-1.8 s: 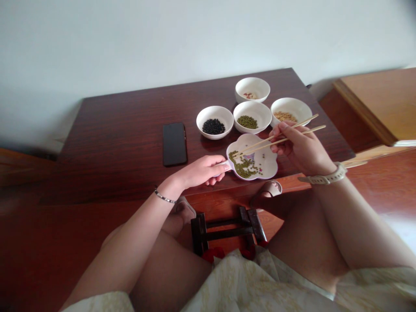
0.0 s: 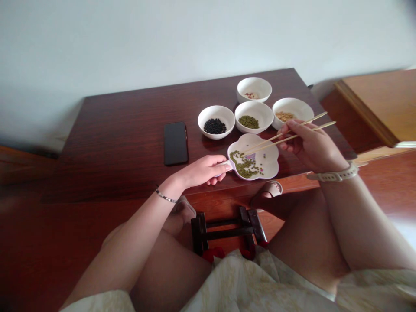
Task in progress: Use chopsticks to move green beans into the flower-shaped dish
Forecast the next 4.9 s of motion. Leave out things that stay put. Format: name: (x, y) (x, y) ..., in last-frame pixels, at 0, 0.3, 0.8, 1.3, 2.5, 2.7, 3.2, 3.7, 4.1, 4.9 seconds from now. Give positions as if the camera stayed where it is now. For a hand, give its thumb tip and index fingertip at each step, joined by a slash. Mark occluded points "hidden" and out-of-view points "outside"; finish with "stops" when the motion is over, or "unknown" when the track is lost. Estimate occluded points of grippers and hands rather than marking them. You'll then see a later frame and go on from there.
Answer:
pair of wooden chopsticks: (286, 135) (286, 136) (289, 134) (307, 120) (289, 135) (289, 135) (293, 134) (291, 135) (297, 131) (290, 133)
right hand: (281, 120)/(283, 134) (282, 120)/(283, 135) (284, 119)/(286, 132) (313, 106)/(314, 116) (283, 120)/(286, 133) (283, 120)/(286, 133) (288, 118)/(291, 130) (286, 119)/(288, 133) (293, 116)/(295, 127) (285, 116)/(286, 131)

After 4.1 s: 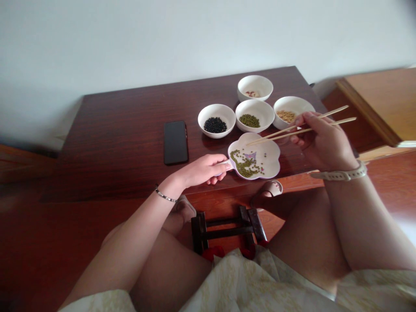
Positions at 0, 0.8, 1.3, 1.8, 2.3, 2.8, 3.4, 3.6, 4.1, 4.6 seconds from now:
pair of wooden chopsticks: (298, 129) (291, 132) (303, 124) (311, 122) (292, 133) (290, 135) (289, 136) (288, 136) (288, 135) (294, 134)
right hand: (294, 114)/(297, 125) (287, 114)/(288, 130) (303, 108)/(303, 120) (304, 107)/(306, 119) (288, 118)/(290, 130) (284, 120)/(287, 133) (283, 120)/(285, 134) (283, 119)/(284, 134) (284, 119)/(285, 134) (290, 119)/(292, 131)

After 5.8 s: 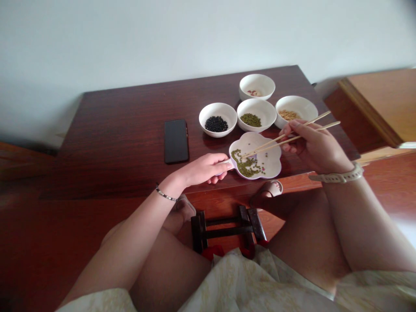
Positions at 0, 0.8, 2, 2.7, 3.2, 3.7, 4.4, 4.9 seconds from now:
flower-shaped dish with handle: (255, 155) (255, 155) (256, 155) (255, 158) (257, 162) (265, 174) (262, 177) (258, 178)
pair of wooden chopsticks: (289, 137) (287, 138) (318, 112) (302, 129) (315, 128) (317, 132) (325, 134) (320, 137)
left hand: (239, 165)/(225, 173) (240, 167)/(225, 173) (241, 165)/(225, 173) (241, 166)/(231, 175) (246, 174)/(236, 183) (256, 188)/(242, 195) (254, 192)/(241, 198) (250, 193)/(238, 201)
right hand: (285, 120)/(288, 134) (283, 122)/(285, 136) (333, 95)/(330, 106) (322, 110)/(322, 122) (336, 108)/(334, 124) (345, 108)/(341, 126) (351, 111)/(349, 129) (342, 115)/(344, 131)

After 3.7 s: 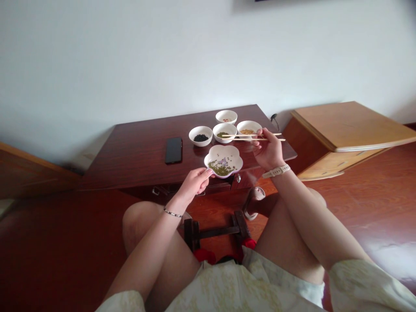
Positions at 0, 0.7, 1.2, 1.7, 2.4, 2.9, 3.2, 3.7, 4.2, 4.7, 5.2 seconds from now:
left hand: (217, 168)/(213, 178) (217, 171)/(213, 180) (215, 172)/(211, 182) (213, 171)/(211, 181) (212, 172)/(210, 181) (211, 171)/(210, 180) (211, 171)/(210, 180) (212, 171)/(210, 180) (210, 170)/(205, 178) (214, 160)/(208, 168) (213, 158)/(207, 167)
right hand: (259, 124)/(263, 133) (263, 125)/(267, 134) (259, 127)/(263, 135) (257, 127)/(262, 135) (259, 125)/(262, 135) (258, 127)/(260, 135) (257, 127)/(259, 135) (256, 127)/(259, 135) (255, 126)/(259, 135) (251, 123)/(254, 133) (252, 122)/(250, 136)

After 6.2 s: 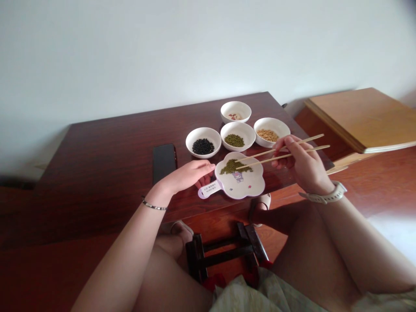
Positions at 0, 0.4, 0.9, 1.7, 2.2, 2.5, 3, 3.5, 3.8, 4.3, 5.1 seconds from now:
pair of wooden chopsticks: (281, 155) (278, 152) (273, 153) (273, 154) (274, 154) (274, 154) (273, 153) (274, 152) (271, 154) (284, 147) (271, 153)
right hand: (282, 134)/(277, 150) (278, 134)/(276, 151) (270, 136)/(272, 153) (269, 136)/(271, 153) (271, 136)/(273, 152) (270, 136)/(272, 153) (268, 137)/(270, 152) (269, 136)/(271, 151) (266, 137)/(268, 153) (290, 128)/(288, 143) (268, 135)/(267, 150)

